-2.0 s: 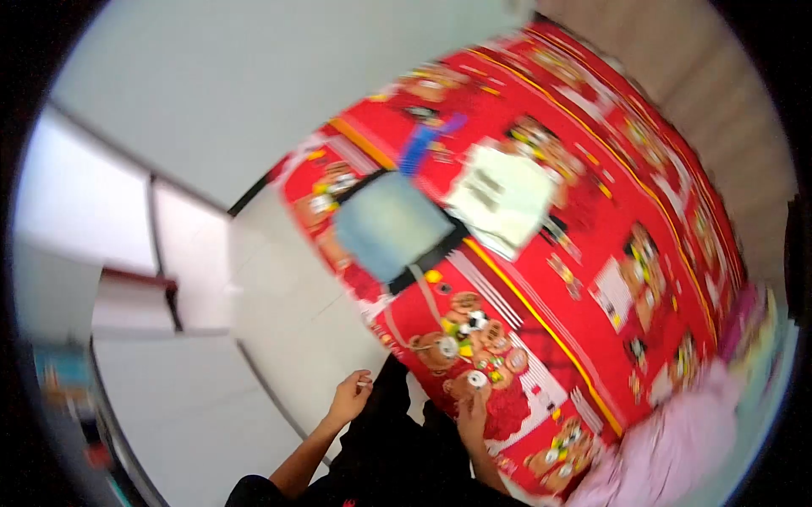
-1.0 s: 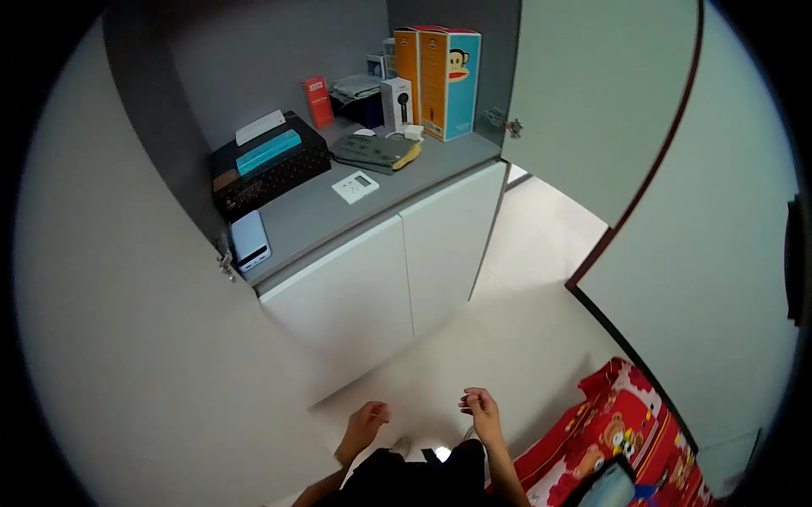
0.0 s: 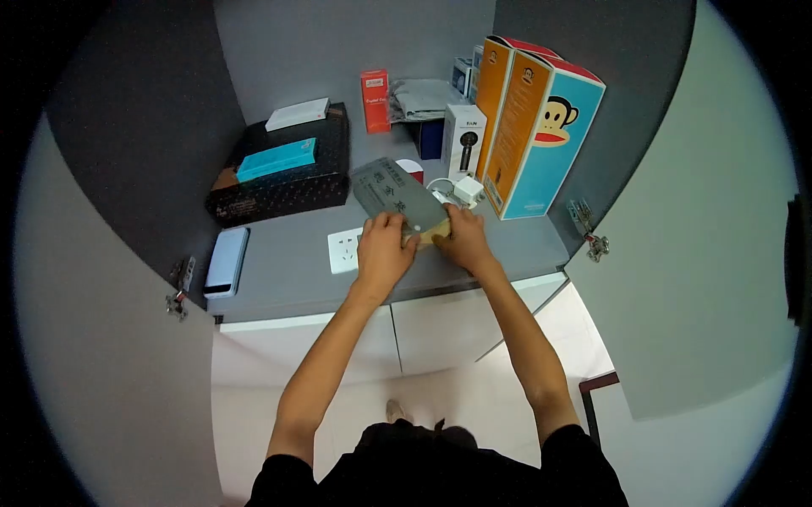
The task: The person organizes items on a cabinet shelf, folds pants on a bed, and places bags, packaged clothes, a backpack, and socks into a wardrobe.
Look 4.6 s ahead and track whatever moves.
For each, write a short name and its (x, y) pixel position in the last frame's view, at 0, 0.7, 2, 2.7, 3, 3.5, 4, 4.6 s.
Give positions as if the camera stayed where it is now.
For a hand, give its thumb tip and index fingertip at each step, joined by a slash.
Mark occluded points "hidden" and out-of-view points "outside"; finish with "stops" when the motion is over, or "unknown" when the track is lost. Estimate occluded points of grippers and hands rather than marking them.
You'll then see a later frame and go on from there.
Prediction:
grey document pouch with yellow edge: (398, 199) (422, 222) outside outside hidden hidden hidden hidden
white socket plate: (346, 250) (346, 250) (346, 250) (346, 250) (346, 250) (346, 250) (349, 256) (269, 258)
red envelope: (411, 172) (411, 172) (411, 172) (411, 172) (411, 172) (411, 172) (411, 172) (387, 209)
left hand: (414, 235)/(404, 218) (470, 251)/(473, 242) outside outside outside (371, 391)/(366, 382) (372, 270)/(342, 242) (289, 269)/(262, 244)
right hand: (439, 236)/(448, 205) (467, 220)/(467, 214) outside outside (417, 483)/(409, 481) (460, 338)/(451, 336) (394, 260)/(390, 255) (370, 243)/(390, 203)

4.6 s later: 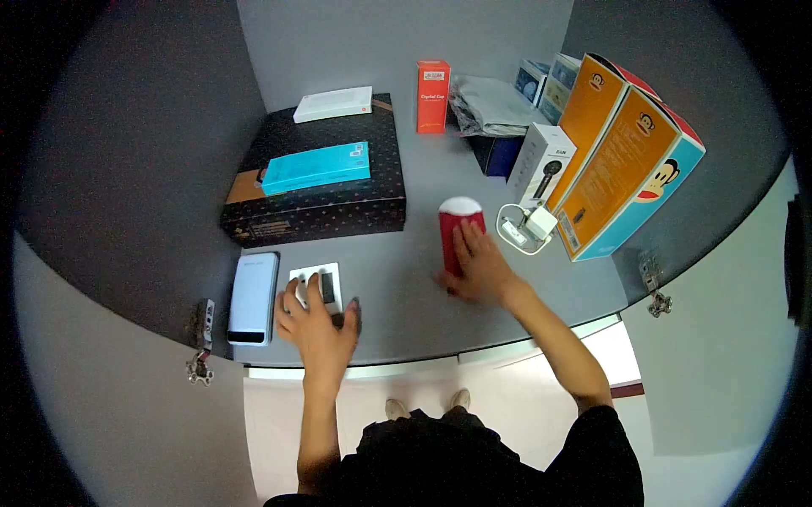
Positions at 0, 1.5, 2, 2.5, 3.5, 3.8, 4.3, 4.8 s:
red envelope: (461, 236) (597, 275) (592, 266) stops
keys with white tag: (513, 233) (513, 233) (513, 233) (511, 238) (505, 195) (507, 106) stops
left hand: (348, 310)/(314, 279) (581, 302)/(576, 282) (528, 262)/(527, 230) (501, 233)/(506, 220) (503, 199)/(500, 184) (503, 109)/(494, 101) (503, 101)/(474, 74) (504, 158)/(490, 148)
right hand: (440, 275)/(462, 228) (599, 302)/(605, 282) (565, 267)/(565, 247) (530, 237)/(531, 226) (526, 212)/(529, 197) (519, 107)/(520, 96) (517, 102)/(517, 90) (509, 130)/(505, 105)

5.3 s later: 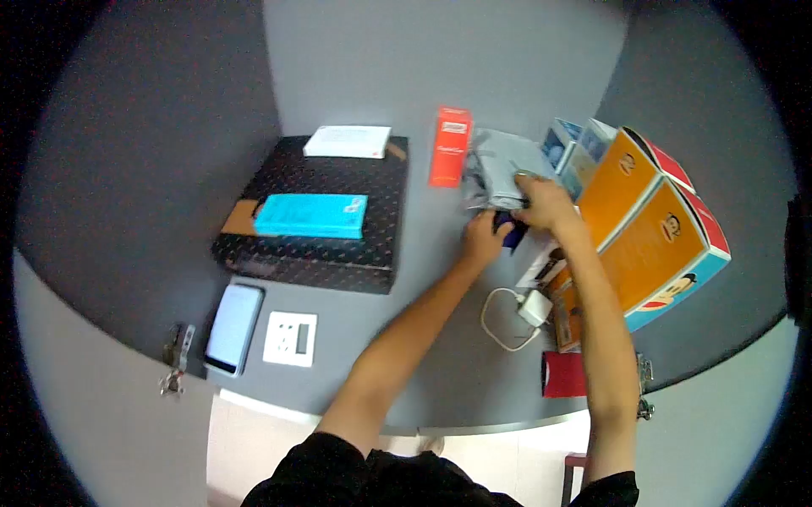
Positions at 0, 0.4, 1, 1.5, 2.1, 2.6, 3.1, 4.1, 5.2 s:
flat turquoise box: (311, 214) (311, 214) (335, 185) (343, 162) (338, 170) (325, 172) (314, 157) (318, 152) (318, 152)
flat white box: (348, 141) (348, 141) (348, 141) (348, 141) (327, 145) (296, 158) (281, 153) stops
light blue power bank: (235, 328) (235, 328) (235, 328) (235, 328) (235, 328) (235, 328) (232, 327) (227, 323) (229, 270)
left hand: (509, 226)/(497, 213) (448, 327)/(443, 298) (319, 206)/(317, 179) (321, 175)/(324, 151) (316, 190)/(311, 152) (313, 202)/(295, 180) (322, 188)/(296, 176) (203, 347)/(188, 330) (233, 312)/(175, 296)
right hand: (515, 215)/(518, 183) (366, 230)/(356, 193) (360, 207)/(353, 178) (362, 177)/(359, 152) (357, 184)/(347, 153) (354, 170)/(356, 137) (338, 148)/(331, 138) (229, 335)/(212, 301) (225, 240)/(227, 216)

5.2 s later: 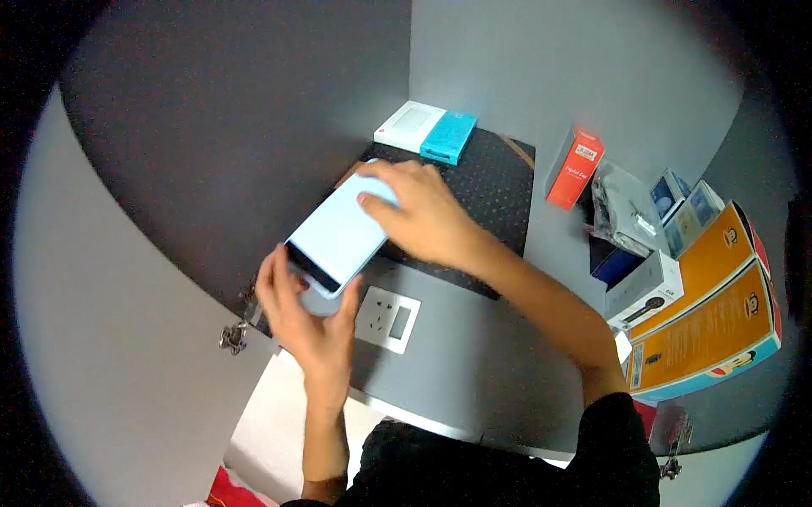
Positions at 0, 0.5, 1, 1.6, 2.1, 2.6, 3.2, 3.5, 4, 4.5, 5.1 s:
white socket plate: (387, 318) (387, 318) (387, 318) (387, 318) (387, 318) (387, 311) (551, 296) (557, 271) (539, 224) (545, 211) (542, 205)
light blue power bank: (340, 232) (479, 187) (492, 174) (487, 138) (478, 141) (487, 145) stops
small orange-red carton: (575, 169) (575, 169) (575, 169) (575, 169) (575, 169) (575, 169) (575, 169) (575, 169) (575, 169) (575, 169) (559, 160)
left hand: (352, 282)/(286, 246) (481, 213)/(454, 172) (487, 207)/(471, 180) (495, 171)/(482, 156) (460, 183)/(443, 163) (404, 341)/(387, 301) (562, 330)/(558, 303) (565, 323)/(562, 282) (554, 280)/(546, 243) (561, 263)/(545, 224) (560, 254)/(545, 222)
right hand: (364, 200)/(367, 174) (484, 171)/(491, 155) (481, 199)/(478, 181) (487, 163)/(478, 143) (474, 153)/(479, 130) (402, 333)/(399, 306) (560, 315)/(563, 311) (561, 301)/(564, 282) (540, 246)/(542, 237) (557, 212)/(573, 207) (545, 192)/(555, 182)

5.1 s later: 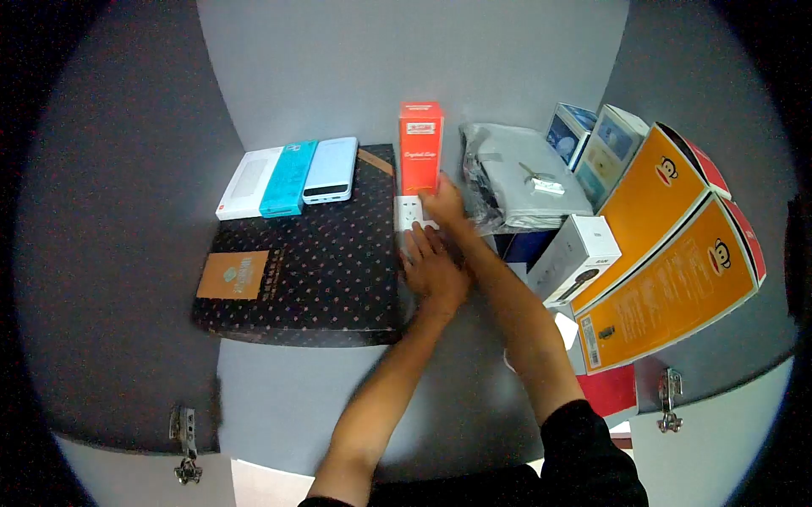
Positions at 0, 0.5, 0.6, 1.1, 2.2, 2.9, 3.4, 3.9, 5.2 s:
white socket plate: (414, 212) (407, 214) (410, 213) (408, 236) stops
small orange-red carton: (420, 148) (411, 149) (396, 167) stops
left hand: (456, 255)/(426, 227) (457, 256)/(427, 226) (457, 262)/(430, 231) (467, 272)/(438, 241) outside outside outside outside outside
right hand: (417, 190)/(427, 172) (415, 196)/(439, 177) (416, 209)/(442, 192) (468, 388)/(479, 351) unknown

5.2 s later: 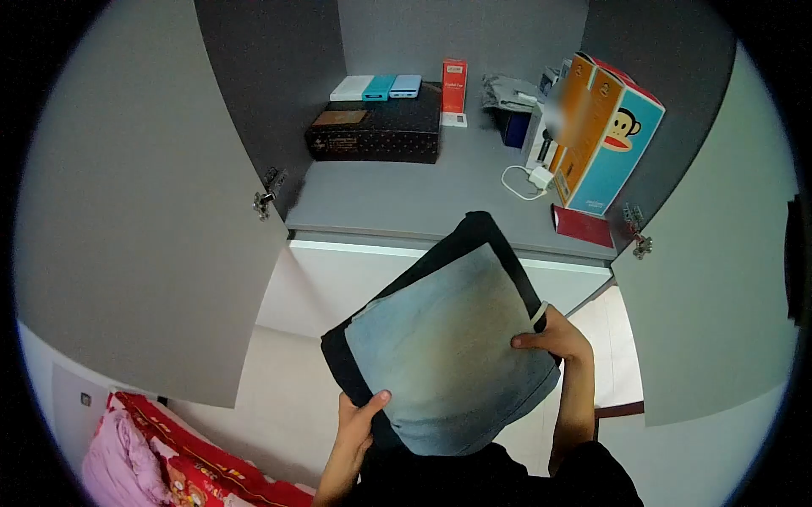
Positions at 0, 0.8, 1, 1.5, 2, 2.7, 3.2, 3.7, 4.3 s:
grey document pouch with yellow edge: outside outside outside outside outside outside (417, 285) (379, 153) (380, 154)
stack of folded jeans and black pants: (444, 345) (388, 409) (346, 461) outside outside outside hidden hidden hidden
left hand: (387, 394)/(376, 372) (355, 446)/(344, 435) (334, 496)/(324, 489) outside outside outside (388, 318)/(393, 316) (372, 254)/(376, 245) (191, 311)/(187, 300)
right hand: (512, 349)/(512, 309) (438, 395)/(433, 366) (369, 436)/(364, 413) outside outside outside (466, 305)/(471, 283) (417, 154)/(419, 151) (616, 431)/(627, 437)

